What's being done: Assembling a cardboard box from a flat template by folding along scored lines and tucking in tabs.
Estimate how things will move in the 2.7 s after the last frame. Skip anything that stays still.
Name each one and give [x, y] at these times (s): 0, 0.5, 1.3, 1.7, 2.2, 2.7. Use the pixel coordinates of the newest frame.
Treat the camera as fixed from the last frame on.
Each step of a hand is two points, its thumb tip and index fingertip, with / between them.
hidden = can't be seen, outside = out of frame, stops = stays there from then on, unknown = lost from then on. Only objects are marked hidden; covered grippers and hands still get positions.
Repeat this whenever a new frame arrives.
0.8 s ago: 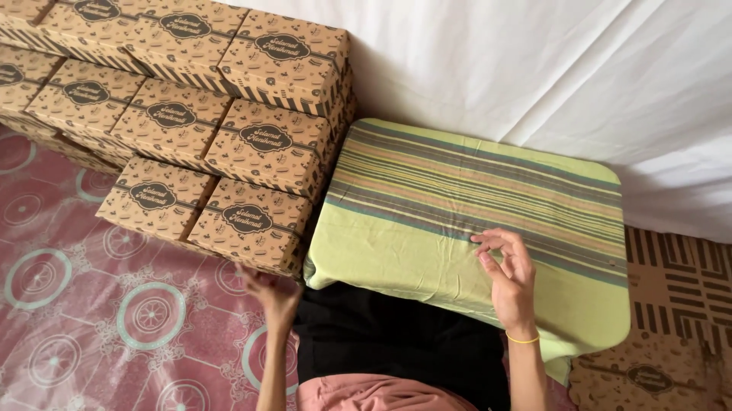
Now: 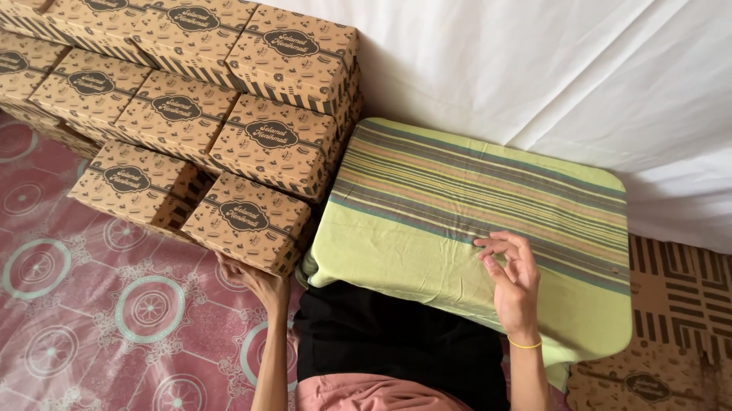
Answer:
brown printed cardboard box: [245, 220] [247, 221] [247, 221] [245, 220] [226, 215] [215, 210]
left hand: [273, 256]/[228, 258] [303, 292]/[223, 264] [296, 278]/[208, 256] [289, 278]/[199, 245] [274, 272]/[189, 246] [274, 256]/[198, 257]

